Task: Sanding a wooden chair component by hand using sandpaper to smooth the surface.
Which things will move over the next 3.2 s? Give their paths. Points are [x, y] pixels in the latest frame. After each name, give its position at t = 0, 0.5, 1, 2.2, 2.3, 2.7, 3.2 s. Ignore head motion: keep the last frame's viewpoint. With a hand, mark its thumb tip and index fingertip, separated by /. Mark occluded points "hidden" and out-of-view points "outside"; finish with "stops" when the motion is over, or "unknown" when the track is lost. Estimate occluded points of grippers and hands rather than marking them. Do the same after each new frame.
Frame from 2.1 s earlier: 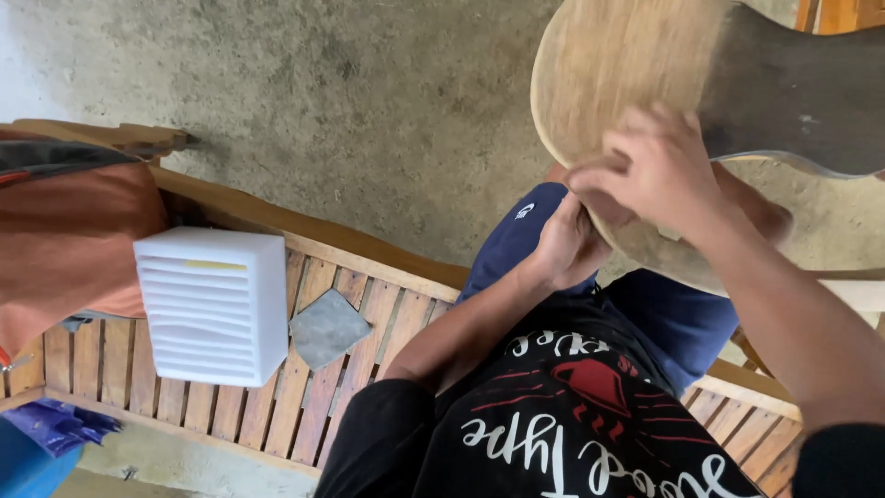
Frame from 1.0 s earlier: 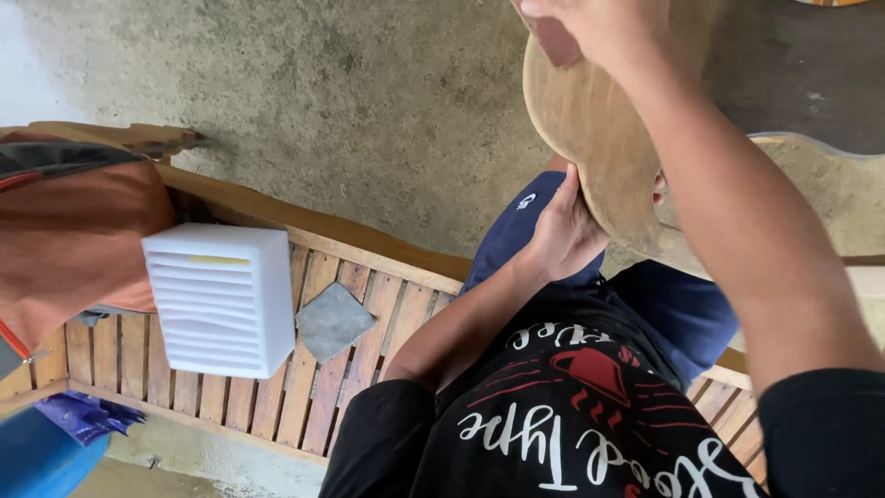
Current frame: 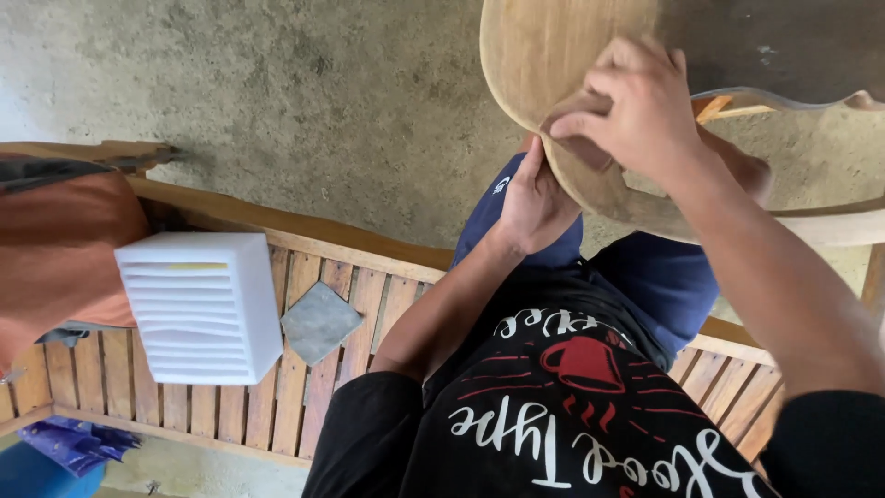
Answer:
reddish-brown sandpaper: [581, 131] [634, 243] [616, 171] [584, 167] [534, 86] [569, 175] [590, 199]
left hand: [541, 133]/[590, 118] [542, 131]/[602, 122] [545, 132]/[597, 121] [526, 135]/[588, 124] [524, 133]/[587, 120] [514, 134]/[580, 123] [509, 133]/[586, 124]
right hand: [555, 144]/[597, 115] [603, 244]/[637, 221] [589, 177]/[637, 162] [546, 161]/[595, 139] [502, 87]/[557, 81] [548, 171]/[594, 158] [551, 167]/[603, 161]

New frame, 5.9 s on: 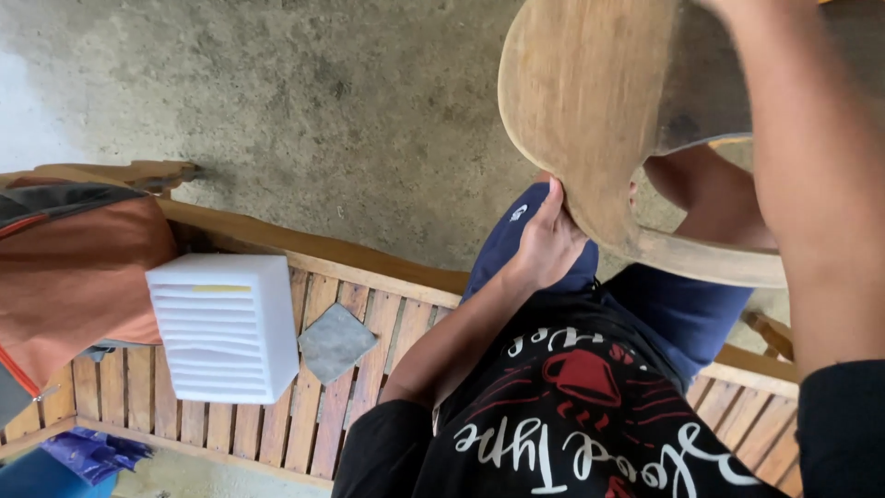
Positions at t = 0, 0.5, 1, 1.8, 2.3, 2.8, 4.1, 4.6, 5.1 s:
wooden chair: [705, 90] [707, 88] [749, 85] [727, 76] [726, 91] [738, 94] [693, 113] [698, 105] [777, 87]
left hand: [559, 178]/[602, 161] [563, 172]/[603, 159] [560, 183]/[601, 162] [560, 184]/[596, 171] [575, 214]/[605, 201] [571, 210]/[602, 197] [564, 214]/[595, 199] [565, 212]/[593, 192] [569, 211]/[601, 193]

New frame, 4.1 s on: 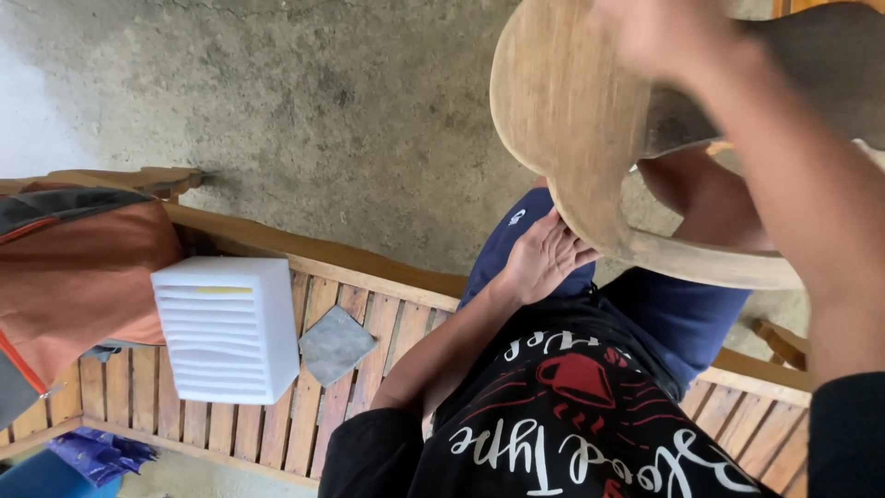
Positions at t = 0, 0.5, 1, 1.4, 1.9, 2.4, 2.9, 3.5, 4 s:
reddish-brown sandpaper: hidden hidden hidden [549, 160] [567, 238] [508, 122] [563, 176] [582, 79] [551, 89]
wooden chair: [684, 111] [689, 102] [764, 83] [715, 100] [713, 93] [698, 94] [703, 103] [732, 91] [709, 91]
left hand: [559, 210]/[591, 196] [560, 208]/[588, 189] [563, 206]/[596, 189] [567, 211]/[607, 205] [564, 215]/[593, 216] [562, 204]/[599, 201] [565, 205]/[606, 205] [565, 206]/[605, 197] [564, 206]/[604, 198]
right hand: [594, 55]/[549, 47] [600, 33]/[579, 15] unknown

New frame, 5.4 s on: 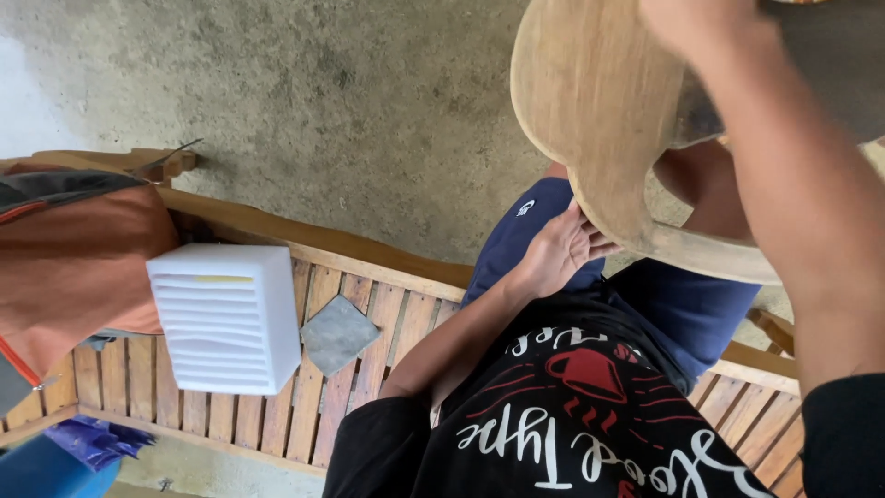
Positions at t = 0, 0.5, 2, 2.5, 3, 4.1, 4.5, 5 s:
reddish-brown sandpaper: hidden outside [640, 35] [633, 49] hidden [628, 110] [630, 92] [610, 213]
wooden chair: [691, 97] [745, 68] [802, 72] [807, 66] [841, 69] [854, 77] [813, 95] [808, 106]
left hand: [576, 200]/[617, 191] [568, 199]/[613, 198] [547, 85]/[537, 88] [548, 83]/[538, 91] [548, 84]/[537, 84] [513, 118]/[558, 93] [506, 140]/[559, 119] [522, 164]/[603, 150]
right hand: outside/[654, 1] [610, 22]/[598, 8] [680, 79]/[667, 15] [682, 65]/outside unknown

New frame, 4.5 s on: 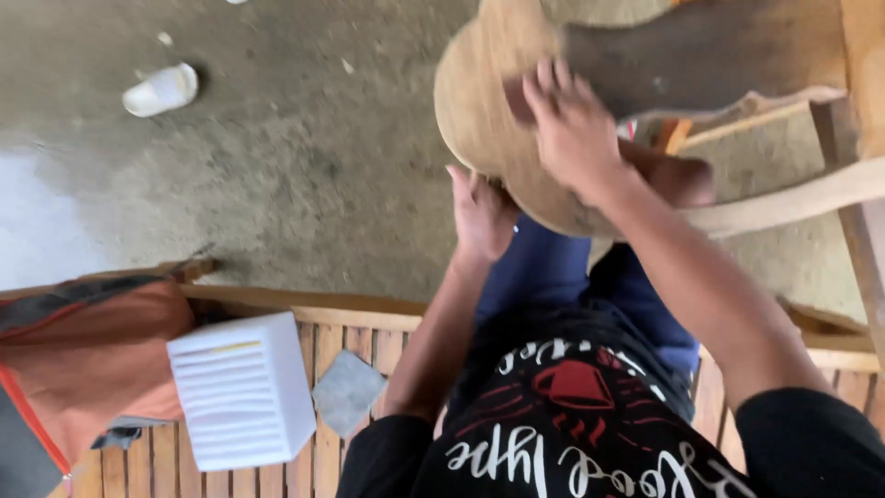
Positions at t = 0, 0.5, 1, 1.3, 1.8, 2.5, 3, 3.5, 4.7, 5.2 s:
reddish-brown sandpaper: [528, 97] [542, 194] [585, 252] [506, 161] [547, 229] [507, 177] [537, 208] hidden [511, 88] [513, 0]
wooden chair: [678, 69] [663, 73] [646, 74] [641, 94] [642, 95] [603, 114] [642, 81] [612, 105] [692, 69] [686, 62]
left hand: [453, 162]/[493, 138] [461, 172]/[529, 149] [465, 172]/[522, 163] [455, 170]/[522, 159] [404, 166]/[454, 135] [401, 160]/[462, 132] [406, 166]/[457, 139] [558, 205]/[545, 157] [552, 124]/[560, 83] [521, 24]/outside
right hand: [541, 128]/[527, 89] [568, 184]/[542, 158] [607, 254]/[564, 230] [502, 183]/[502, 137] [562, 230]/[536, 200] [496, 202]/[505, 151] [522, 224]/[528, 176] unknown

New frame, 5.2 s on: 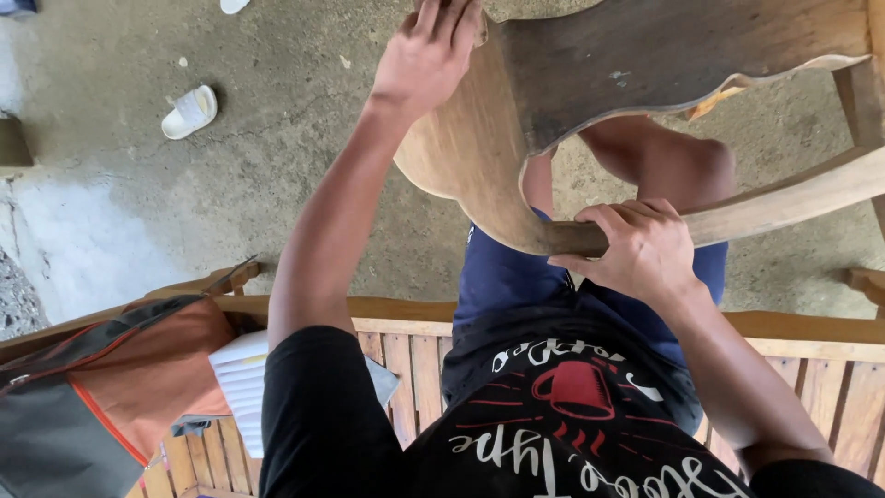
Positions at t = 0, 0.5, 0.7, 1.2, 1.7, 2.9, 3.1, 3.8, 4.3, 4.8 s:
reddish-brown sandpaper: [449, 17] [457, 39] [455, 35] [446, 18] [444, 12] [438, 2] [434, 10] [422, 31] [436, 66] [452, 110]
wooden chair: [643, 62] [653, 66] [648, 65] [644, 63] [644, 59] [646, 56] [637, 70] [633, 73] [636, 63] [606, 63]
left hand: [465, 38]/[472, 2] [457, 74]/[488, 38] [470, 81]/[481, 38] [456, 73]/[487, 29] [464, 68]/[486, 18] [450, 33]/[466, 13] [467, 57]/[489, 11] [435, 44]/[447, 49] [459, 94]/[468, 72] [423, 143]/[420, 125]
right hand: [554, 255]/[587, 224] [555, 254]/[588, 223] [553, 254]/[588, 221] [554, 255]/[589, 222] [557, 255]/[590, 222] [559, 253]/[591, 223] [563, 258]/[586, 218] [556, 254]/[593, 224] [566, 257]/[592, 217] [474, 110]/[464, 118]

